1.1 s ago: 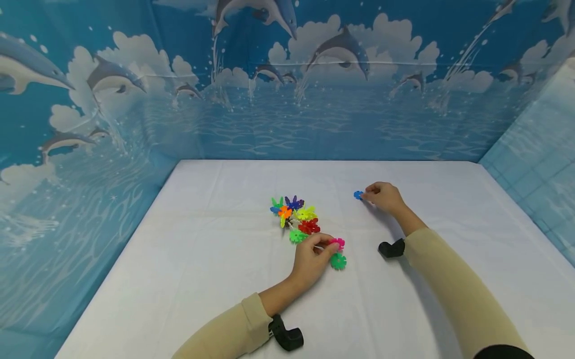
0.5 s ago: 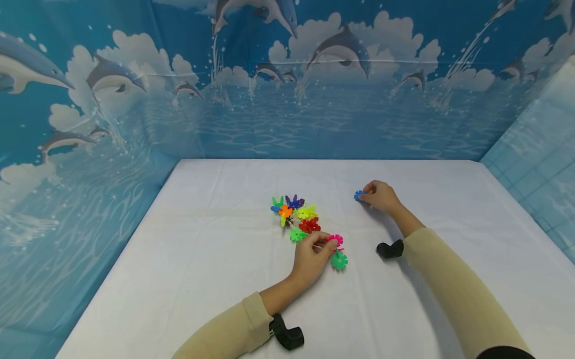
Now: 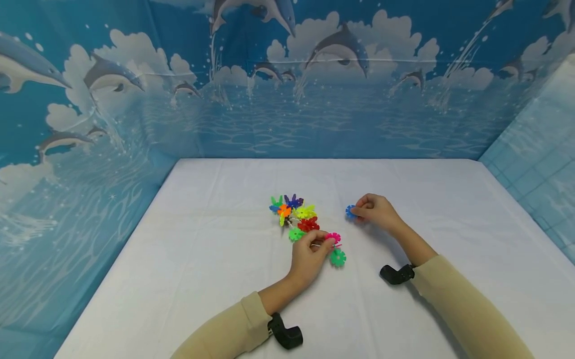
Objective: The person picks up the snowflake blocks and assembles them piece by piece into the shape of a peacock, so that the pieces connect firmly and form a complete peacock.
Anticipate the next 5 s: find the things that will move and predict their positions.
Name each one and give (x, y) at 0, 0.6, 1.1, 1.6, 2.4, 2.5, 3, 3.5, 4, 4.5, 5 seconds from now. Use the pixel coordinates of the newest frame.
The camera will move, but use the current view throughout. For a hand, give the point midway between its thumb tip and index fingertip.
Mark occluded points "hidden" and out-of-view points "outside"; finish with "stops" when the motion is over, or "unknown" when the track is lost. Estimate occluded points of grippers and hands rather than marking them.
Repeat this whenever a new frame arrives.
blue snowflake block: (350, 212) (345, 232) (338, 238) (335, 230) (329, 229) (329, 230) (329, 235) (332, 228) (327, 226) (325, 229) (324, 231)
large multicolored snowflake block assembly: (296, 215) (296, 215) (296, 215) (296, 215) (296, 215) (296, 215) (303, 223) (299, 223) (303, 225) (307, 232) (308, 232)
left hand: (342, 239) (339, 237) (339, 240) (340, 238) (341, 236) (337, 231) (311, 212) (304, 215) (308, 217) (311, 225) (313, 225)
right hand: (363, 210) (355, 226) (350, 230) (348, 225) (341, 234) (342, 235) (347, 235) (351, 231) (348, 230) (344, 234) (343, 236)

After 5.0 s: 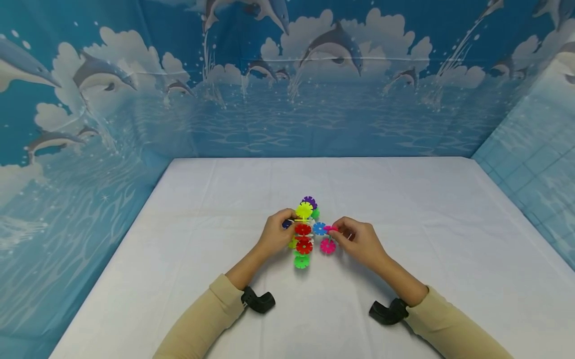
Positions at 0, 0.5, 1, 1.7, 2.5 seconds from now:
small pink and green snowflake block assembly: (329, 239) (329, 242) (331, 246) (329, 220) hidden
large multicolored snowflake block assembly: (303, 231) (306, 234) (308, 238) (315, 237) (322, 220)
right hand: (338, 234) (333, 235) (332, 238) (335, 236) (357, 220)

